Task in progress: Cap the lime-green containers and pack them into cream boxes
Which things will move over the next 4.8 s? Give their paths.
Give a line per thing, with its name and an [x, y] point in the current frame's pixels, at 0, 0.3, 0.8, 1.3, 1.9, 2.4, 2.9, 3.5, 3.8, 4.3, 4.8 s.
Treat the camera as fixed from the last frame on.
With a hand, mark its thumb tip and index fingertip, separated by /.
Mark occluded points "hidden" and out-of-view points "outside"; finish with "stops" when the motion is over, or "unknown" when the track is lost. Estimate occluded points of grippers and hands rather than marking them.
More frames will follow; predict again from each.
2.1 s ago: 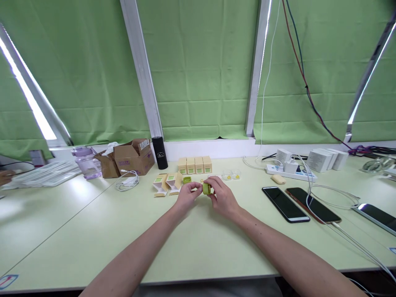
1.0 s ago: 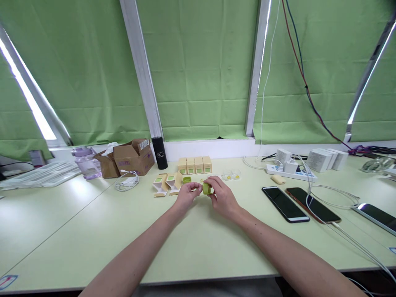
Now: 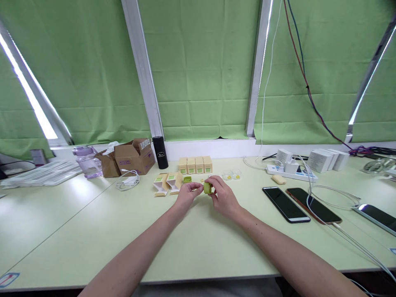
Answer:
left hand: [206, 188]/[204, 190] [206, 188]/[203, 189] [206, 188]/[203, 189] [206, 187]/[203, 188] [202, 185]/[199, 184] [204, 193]/[206, 179] stops
right hand: [214, 194]/[204, 183] [214, 194]/[205, 183] [215, 194]/[205, 182] [215, 193]/[206, 182] [214, 193]/[207, 181] [213, 192]/[205, 180] [211, 191]/[204, 188] [211, 191]/[203, 188] [211, 190]/[203, 190] [212, 191]/[205, 193] [211, 190]/[203, 188]

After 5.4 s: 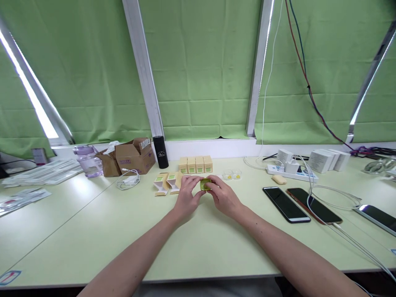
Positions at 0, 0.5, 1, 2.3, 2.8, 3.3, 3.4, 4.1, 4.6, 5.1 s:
lime-green container: [205, 184] [206, 183] [205, 181] [207, 189] [202, 184] [200, 181] [200, 181] [196, 179] stops
left hand: [203, 189]/[205, 179] [205, 188]/[205, 178] [202, 182]/[204, 190] [204, 194]/[211, 183] [202, 190]/[202, 179] [200, 188]/[196, 176] [200, 188]/[196, 177] [199, 183]/[195, 173] [195, 180]/[195, 172] [195, 180]/[192, 174]
right hand: [211, 189]/[203, 187] [211, 190]/[206, 177] [214, 190]/[205, 177] [208, 192]/[204, 183] [218, 181]/[217, 177] [221, 182]/[218, 176] [221, 181]/[218, 176] [215, 172]/[211, 174] [211, 180]/[210, 177] [208, 187]/[211, 178]

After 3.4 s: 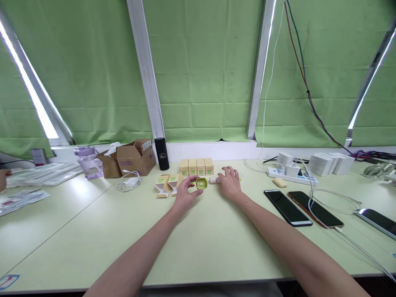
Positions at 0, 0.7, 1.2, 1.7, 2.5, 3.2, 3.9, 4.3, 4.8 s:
small white cap: [218, 180] [215, 177] [212, 182] [214, 185] [211, 184] stops
left hand: [203, 190]/[198, 179] [201, 185]/[197, 175] [198, 183]/[197, 174] [197, 182]/[194, 176] [201, 183]/[202, 179] [205, 187]/[205, 182] [207, 189]/[206, 183] [208, 189]/[206, 185] [208, 187]/[207, 179]
right hand: [223, 184]/[219, 179] [217, 175]/[213, 176] [214, 182]/[213, 179] [210, 189]/[213, 181] [211, 184]/[211, 182] [208, 187]/[207, 187] [209, 186]/[206, 182] [209, 185]/[207, 183] [210, 183]/[209, 181]

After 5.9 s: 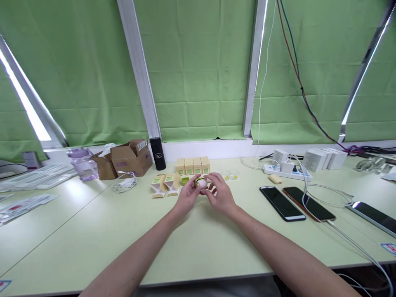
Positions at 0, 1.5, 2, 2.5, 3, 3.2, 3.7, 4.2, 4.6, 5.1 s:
right hand: [204, 190]/[203, 179] [203, 189]/[196, 182] [203, 188]/[196, 183] [206, 190]/[197, 181] [205, 190]/[197, 185] [205, 190]/[197, 185] [205, 190]/[198, 186] [204, 190]/[197, 185] [205, 191]/[200, 177] [205, 190]/[203, 180]

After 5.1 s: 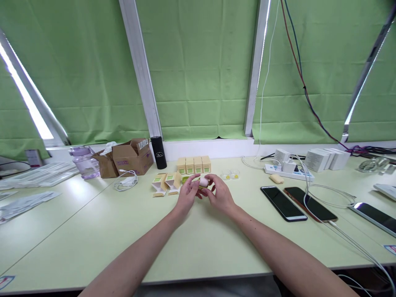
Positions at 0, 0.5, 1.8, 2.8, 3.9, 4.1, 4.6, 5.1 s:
lime-green container: [201, 181] [203, 181] [202, 182] [191, 178] [189, 175] [189, 175] [189, 176] [193, 176]
small white cap: [204, 181] [207, 177] [208, 180] [195, 176] [193, 175] [192, 175] [193, 176] [196, 179]
clear plastic insert tray: [235, 175] [235, 175] [235, 175] [235, 174] [221, 172] [215, 176] [207, 185] [204, 189]
left hand: [200, 180]/[200, 176] [194, 180]/[196, 183] [203, 189]/[202, 177] [188, 175]/[193, 180] [186, 174]/[191, 180] [187, 174]/[192, 180] [189, 175]/[192, 179] [193, 178]/[197, 181]
right hand: [206, 189]/[204, 179] [207, 181]/[207, 176] [211, 177]/[208, 186] [237, 176]/[236, 169] [225, 170]/[225, 168] [221, 173]/[219, 169] [204, 192]/[209, 176] [202, 189]/[209, 180]

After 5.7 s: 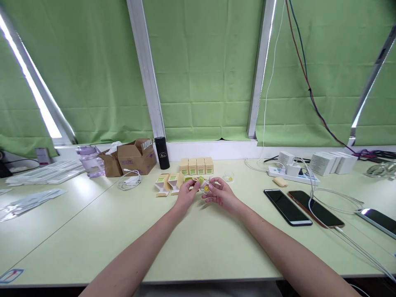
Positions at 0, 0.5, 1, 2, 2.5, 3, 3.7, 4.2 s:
lime-green container: [200, 181] [203, 185] [205, 186] [206, 183] [210, 180] [210, 181] [204, 186] [204, 188]
small white cap: [204, 184] [205, 190] [206, 192] hidden hidden hidden [208, 183] [209, 189]
left hand: [202, 182]/[203, 184] [204, 184]/[204, 186] [203, 183]/[203, 180] [206, 188]/[204, 180] [205, 187]/[203, 179] [204, 186]/[203, 181] [209, 192]/[204, 178] [206, 196]/[204, 183]
right hand: [209, 185]/[212, 183] [209, 188]/[211, 184] [206, 192]/[209, 181] [208, 186]/[209, 179] [215, 181]/[213, 177] [215, 181]/[213, 179] [208, 192]/[214, 176] [215, 181]/[217, 174]

